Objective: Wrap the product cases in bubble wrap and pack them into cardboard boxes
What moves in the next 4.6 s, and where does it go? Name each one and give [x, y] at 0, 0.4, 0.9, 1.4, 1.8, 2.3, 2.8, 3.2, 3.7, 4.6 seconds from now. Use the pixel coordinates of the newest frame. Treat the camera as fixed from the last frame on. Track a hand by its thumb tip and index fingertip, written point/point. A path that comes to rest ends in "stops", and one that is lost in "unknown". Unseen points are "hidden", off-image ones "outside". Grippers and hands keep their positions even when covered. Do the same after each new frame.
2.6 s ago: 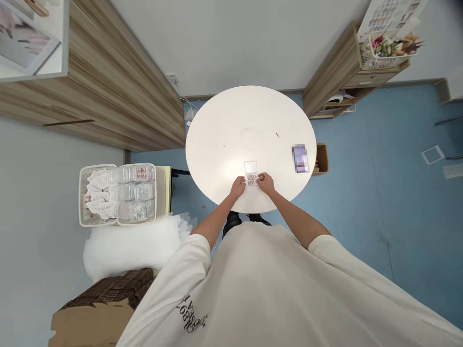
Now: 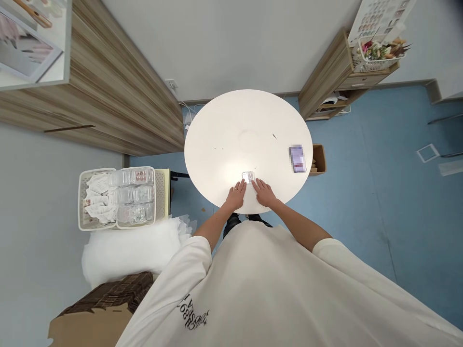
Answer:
bubble wrap sheet: hidden hidden hidden hidden hidden [126, 258] [125, 259] [123, 261] [170, 241] [234, 186]
left hand: [243, 199]/[248, 183] [244, 199]/[248, 183] [234, 206]/[234, 189] [212, 224]/[208, 210] [182, 251]/[179, 238] [169, 263]/[164, 249] [168, 264]/[163, 249] [168, 264]/[163, 249] [181, 252]/[178, 237] [239, 202]/[236, 190]
right hand: [257, 196]/[252, 181] [257, 196]/[252, 181] [256, 192]/[252, 179] [228, 207]/[223, 199] [192, 238]/[188, 232] [173, 249]/[169, 242] [165, 249]/[164, 242] [168, 248]/[163, 242] [194, 233]/[191, 215] [262, 175]/[261, 163]

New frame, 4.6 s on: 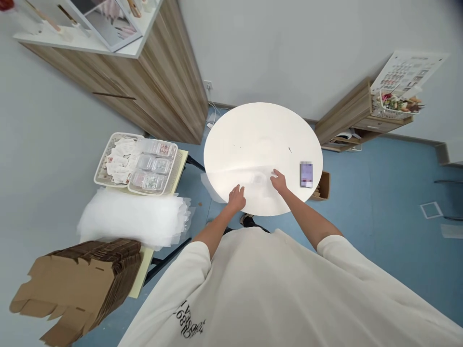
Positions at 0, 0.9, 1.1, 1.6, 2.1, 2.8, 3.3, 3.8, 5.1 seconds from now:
small clear plastic nail case: [260, 179] [260, 179] [260, 179] [256, 176] [248, 177] [261, 181] stops
bubble wrap sheet: [242, 183] [257, 170] [260, 169] [268, 169] [268, 170] [263, 172] [262, 174] [263, 171] [265, 164]
left hand: [243, 199]/[243, 188] [243, 184]/[246, 173] [245, 184]/[248, 172] [250, 183]/[256, 171] [242, 183]/[244, 175] [257, 187]/[259, 177] [257, 186]/[261, 177] [257, 186]/[262, 175] [257, 176]/[261, 174]
right hand: [272, 179]/[272, 169] [276, 190]/[274, 182] [275, 190]/[274, 185] [274, 190]/[273, 184] [271, 194]/[270, 186] [267, 202]/[263, 195] [268, 201]/[264, 198] [268, 201]/[264, 199] [267, 188]/[263, 182]

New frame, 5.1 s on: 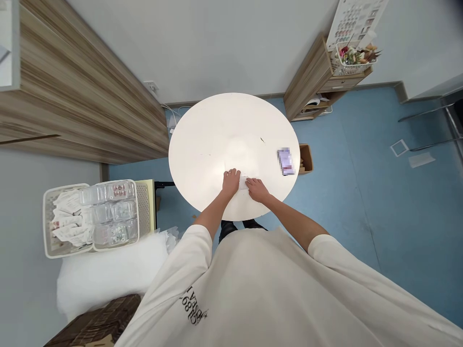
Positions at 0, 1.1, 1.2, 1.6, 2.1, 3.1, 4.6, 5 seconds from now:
small clear plastic nail case: [242, 181] [243, 193] [243, 195] hidden hidden hidden hidden hidden
bubble wrap sheet: [241, 165] [239, 170] [238, 171] [241, 168] [240, 167] [239, 174] stops
left hand: [237, 181]/[240, 177] [241, 198]/[241, 191] [241, 201]/[241, 195] [238, 190]/[238, 190] [238, 191]/[240, 178] [236, 193]/[236, 187] [237, 196]/[242, 183] [236, 195]/[239, 183]
right hand: [251, 190]/[245, 184] [251, 195]/[246, 193] [250, 198]/[246, 197] [247, 189]/[244, 187] [246, 188]/[244, 177] [245, 189]/[244, 187] [248, 188]/[255, 185] [248, 190]/[250, 185]

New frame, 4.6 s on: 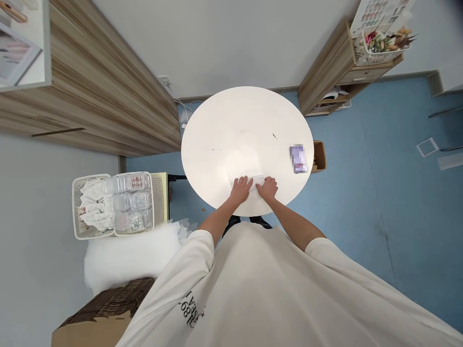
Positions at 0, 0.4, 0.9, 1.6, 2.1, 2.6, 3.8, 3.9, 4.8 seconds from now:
bubble wrap sheet: [247, 172] [246, 169] [239, 170] [236, 172] [238, 170] [244, 170] stops
left hand: [246, 191]/[252, 179] [245, 191]/[249, 179] [245, 191]/[247, 177] [236, 188]/[230, 186] [241, 188]/[236, 184] [245, 185]/[247, 182] [243, 191]/[249, 182] [244, 196]/[248, 186] [240, 187]/[236, 177]
right hand: [258, 184]/[265, 181] [258, 186]/[260, 181] [253, 187]/[250, 180] [250, 188]/[248, 176] [249, 188]/[248, 177] [251, 189]/[250, 178] [256, 192]/[249, 184] [256, 193]/[248, 188] [247, 180]/[245, 176]

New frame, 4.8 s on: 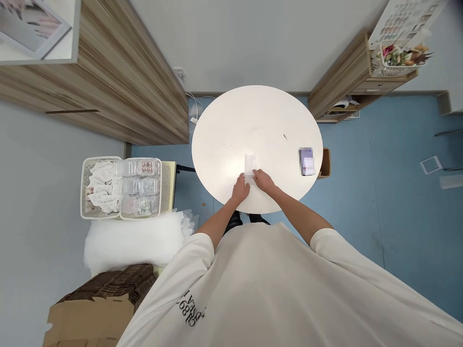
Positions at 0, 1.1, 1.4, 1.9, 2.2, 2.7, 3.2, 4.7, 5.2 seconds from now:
bubble wrap sheet: [250, 170] [249, 177] [248, 175] [248, 174] [238, 169] [212, 156] stops
flat brown cardboard box blank: [90, 323] [90, 323] [90, 323] [90, 323] [90, 323] [90, 323] [90, 323] [90, 323] [102, 309]
left hand: [247, 184]/[244, 174] [247, 185]/[245, 183] [244, 181]/[243, 174] [242, 192]/[249, 177] [233, 187]/[239, 172] [209, 174]/[213, 159] [208, 170]/[211, 157] [189, 276]/[179, 264] [130, 332]/[118, 327]
right hand: [255, 177]/[253, 173] [254, 185]/[250, 181] [253, 175]/[251, 167] [253, 177]/[254, 175] [243, 172]/[245, 171] [220, 163]/[219, 156] [219, 169]/[217, 157] [200, 253]/[194, 245] [139, 314]/[130, 310]

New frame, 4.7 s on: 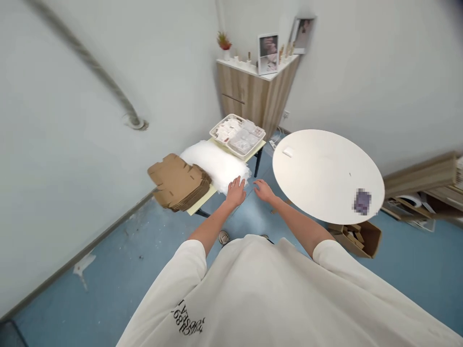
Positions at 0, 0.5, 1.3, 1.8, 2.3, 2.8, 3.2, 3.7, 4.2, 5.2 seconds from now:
flat brown cardboard box blank: [174, 179] [180, 178] [179, 175] [176, 173] [182, 160] [247, 158] [298, 173] [314, 182] [313, 175] [312, 174]
left hand: [245, 191]/[245, 180] [188, 196]/[184, 189] [181, 194]/[181, 195] [174, 193]/[178, 187] [175, 183]/[177, 169] [243, 177]/[245, 167] [295, 186]/[296, 179] [308, 193]/[309, 190] [299, 179]/[303, 180] [302, 179]/[303, 180]
right hand: [255, 188]/[253, 183] [202, 190]/[198, 185] [193, 189]/[189, 188] [187, 183]/[186, 183] [191, 173]/[183, 166] [255, 173]/[250, 165] [305, 189]/[300, 179] [321, 198]/[317, 192] [313, 190]/[311, 184] [319, 175]/[317, 175]

